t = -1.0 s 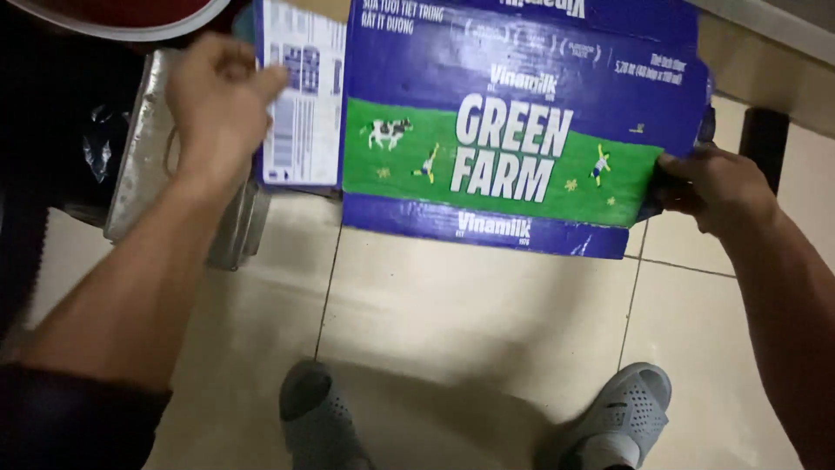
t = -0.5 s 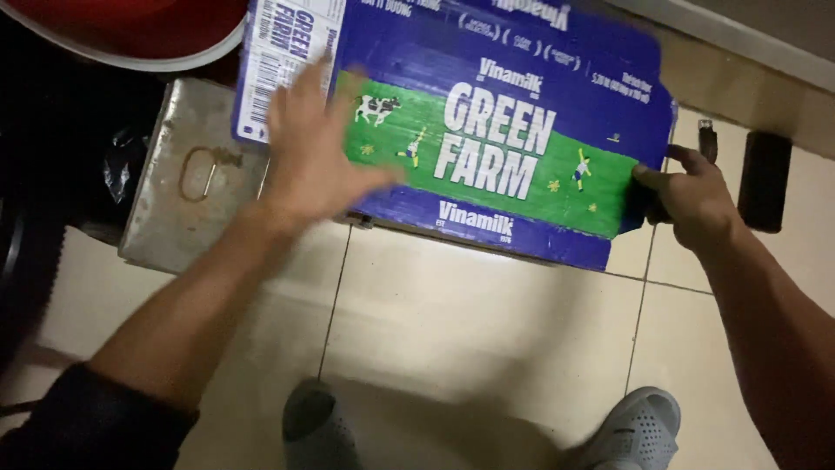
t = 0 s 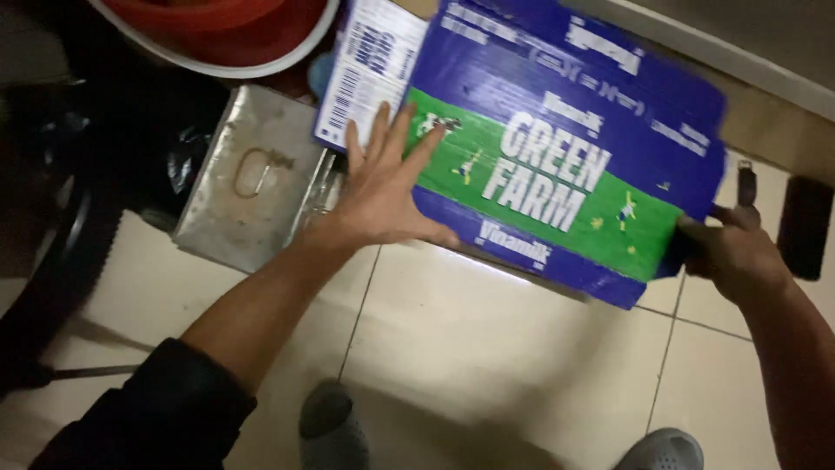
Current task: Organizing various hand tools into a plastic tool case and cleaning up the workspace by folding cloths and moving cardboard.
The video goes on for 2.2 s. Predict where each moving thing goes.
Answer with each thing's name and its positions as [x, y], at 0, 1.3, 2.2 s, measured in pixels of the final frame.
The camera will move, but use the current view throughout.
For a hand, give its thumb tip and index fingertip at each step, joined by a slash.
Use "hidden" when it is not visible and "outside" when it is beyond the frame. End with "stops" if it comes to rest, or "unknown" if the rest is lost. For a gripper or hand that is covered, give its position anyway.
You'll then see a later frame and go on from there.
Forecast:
flattened blue and green Vinamilk cardboard box: [524, 141] [502, 146] [531, 136]
left hand: [457, 240]/[437, 117] [452, 152]/[395, 74] [471, 240]/[456, 192]
right hand: [681, 222]/[679, 224] [541, 238]/[600, 174] [576, 259]/[562, 247]

